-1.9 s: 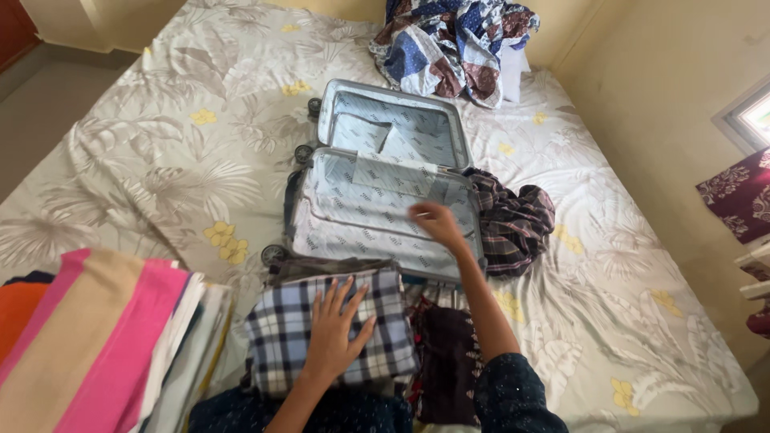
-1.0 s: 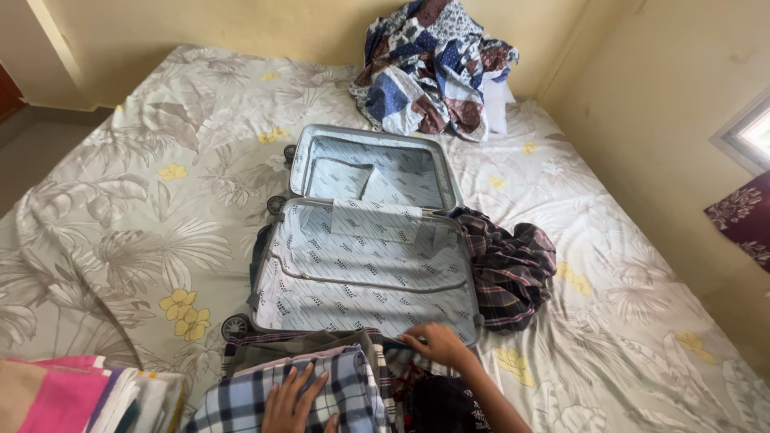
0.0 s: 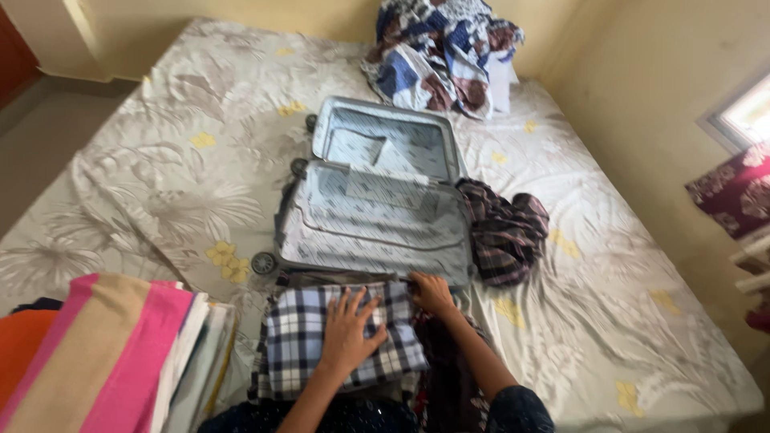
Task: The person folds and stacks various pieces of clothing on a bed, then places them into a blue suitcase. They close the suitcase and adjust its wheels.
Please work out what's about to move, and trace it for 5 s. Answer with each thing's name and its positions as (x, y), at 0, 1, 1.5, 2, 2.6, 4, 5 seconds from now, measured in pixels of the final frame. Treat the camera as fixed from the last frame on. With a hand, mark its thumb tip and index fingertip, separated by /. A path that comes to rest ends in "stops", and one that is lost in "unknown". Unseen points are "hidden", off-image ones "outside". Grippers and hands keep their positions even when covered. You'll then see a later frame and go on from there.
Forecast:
blue hard-shell suitcase: (379, 195) (376, 196) (376, 196) (376, 196) (376, 196) (366, 199) (515, 239)
folded dark embroidered cloth: (451, 364) (440, 366) (497, 367) (222, 373) outside outside hidden
left hand: (385, 325)/(378, 296) (360, 363)/(346, 328) outside/(285, 409) (103, 416)/(166, 376) outside (387, 379)/(375, 331) (452, 369)/(417, 344)
right hand: (411, 291)/(408, 275) (431, 369)/(446, 357) (496, 369)/(499, 348) (202, 388)/(208, 346) outside/(46, 405) (413, 295)/(424, 286) (636, 307)/(650, 291)

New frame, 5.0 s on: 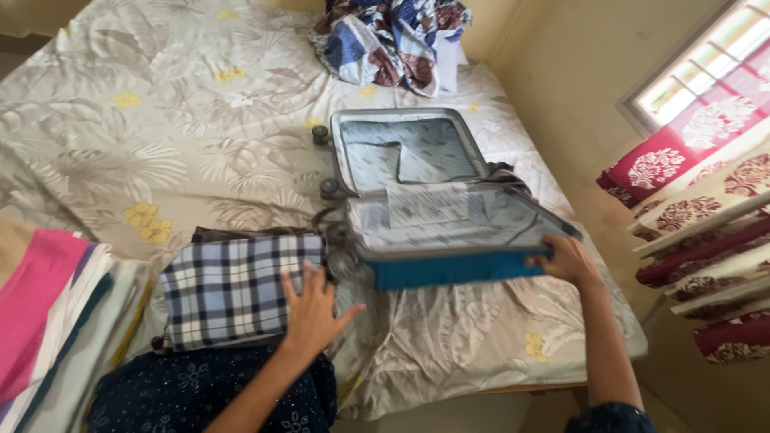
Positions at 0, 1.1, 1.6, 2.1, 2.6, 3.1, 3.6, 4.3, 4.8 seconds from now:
blue hard-shell suitcase: (436, 198) (447, 271) (451, 263) (455, 254) (476, 278) (471, 326) (465, 344) (471, 335) (474, 333)
left hand: (361, 310)/(333, 291) (402, 428)/(404, 420) unknown
right hand: (532, 258)/(545, 245) (521, 414)/(522, 384) (347, 175)/(365, 170) (371, 173)/(377, 179) (406, 253)/(408, 261) (380, 394)/(378, 381) outside (462, 416)/(447, 412) unknown

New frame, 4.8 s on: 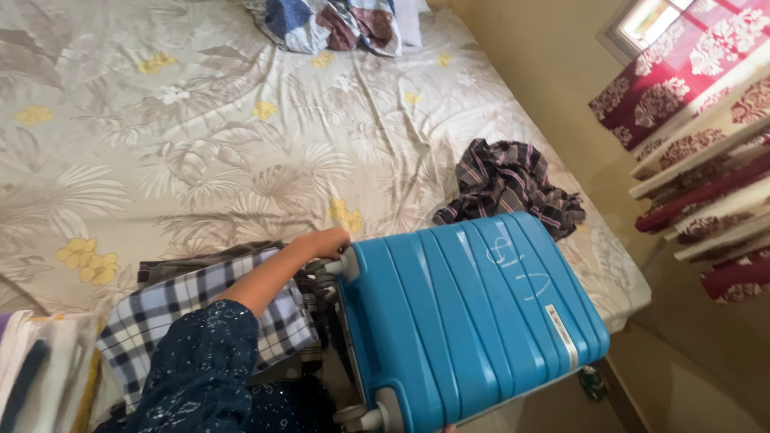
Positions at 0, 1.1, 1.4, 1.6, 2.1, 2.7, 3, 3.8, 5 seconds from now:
blue hard-shell suitcase: (472, 319) (481, 311) (489, 312) (490, 312) (482, 316) (487, 316) (485, 315) (481, 315) (473, 297)
left hand: (339, 258)/(343, 253) (350, 257)/(350, 255) (349, 273)/(349, 270) (349, 274)/(349, 274) (352, 295)/(347, 292) (351, 292)/(347, 283) (351, 302)/(352, 290) (454, 424)/(436, 376) (428, 374)/(469, 355)

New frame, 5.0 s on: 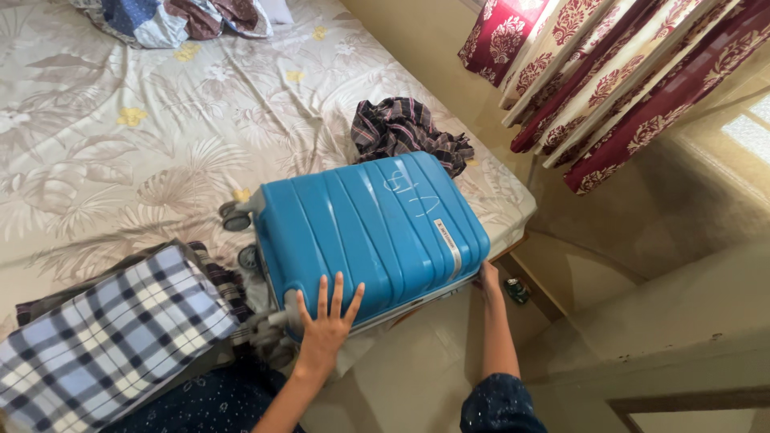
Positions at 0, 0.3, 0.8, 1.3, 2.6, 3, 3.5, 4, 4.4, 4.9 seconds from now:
blue hard-shell suitcase: (371, 241) (385, 247) (374, 269) (366, 263) (355, 258) (376, 270) (372, 271) stops
left hand: (336, 315)/(363, 285) (313, 299)/(352, 275) (339, 321)/(350, 261) (386, 405)/(394, 314) (394, 412)/(414, 369) (387, 411)/(412, 370) (369, 401)/(411, 403) (415, 405)/(444, 389) (399, 413)/(421, 394) (376, 414)/(392, 407)
right hand: (481, 248)/(469, 259) (492, 288)/(477, 302) (450, 381)/(431, 381) (504, 375)/(482, 376) (482, 275)/(480, 266) (491, 317)/(491, 310) (436, 392)/(432, 387) (397, 346)/(393, 338) (398, 362)/(395, 352) (518, 301)/(508, 292)

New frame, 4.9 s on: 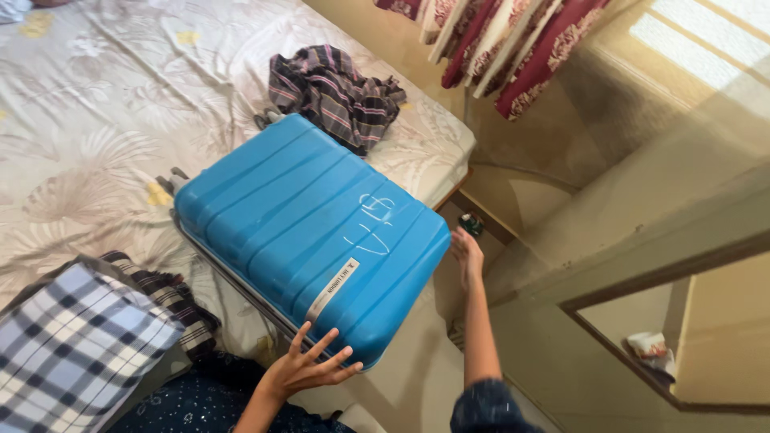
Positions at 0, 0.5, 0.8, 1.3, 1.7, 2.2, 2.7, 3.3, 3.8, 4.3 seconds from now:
left hand: (347, 373)/(359, 363) (344, 367)/(358, 359) (350, 378)/(366, 344) (347, 376)/(376, 347) (312, 388)/(350, 357) (445, 332)/(460, 293) (452, 271)/(450, 259) (448, 274)/(448, 263) (447, 276)/(448, 267) (427, 275)/(445, 245)
right hand: (464, 234)/(454, 227) (424, 219)/(415, 223) (430, 227)/(421, 231) (440, 248)/(438, 242) (444, 259)/(441, 253) (443, 260)/(440, 248) (451, 261)/(454, 252) (429, 312)/(432, 312) (405, 341)/(408, 336) (402, 343)/(399, 330)

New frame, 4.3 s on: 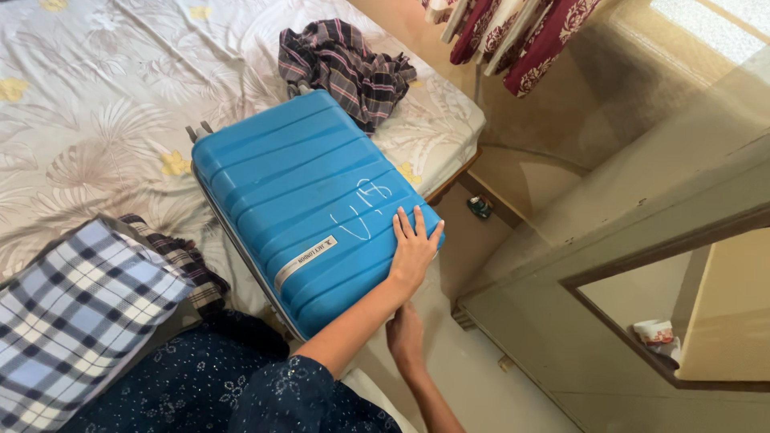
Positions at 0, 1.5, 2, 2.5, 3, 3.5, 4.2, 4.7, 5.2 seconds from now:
blue hard-shell suitcase: (313, 214) (281, 193) (252, 172) (243, 178) (249, 170) (247, 166) (230, 180) stops
left hand: (424, 249)/(441, 220) (203, 271)/(191, 283) (176, 256)/(189, 261) (168, 238)/(176, 240) (193, 231)/(186, 275) (106, 366)/(117, 341) outside outside outside
right hand: (398, 314)/(396, 303) (283, 280)/(261, 283) (226, 247)/(212, 247) (334, 245)/(338, 242) (338, 217)/(340, 206) (331, 218)/(355, 213) outside outside (6, 356)/outside

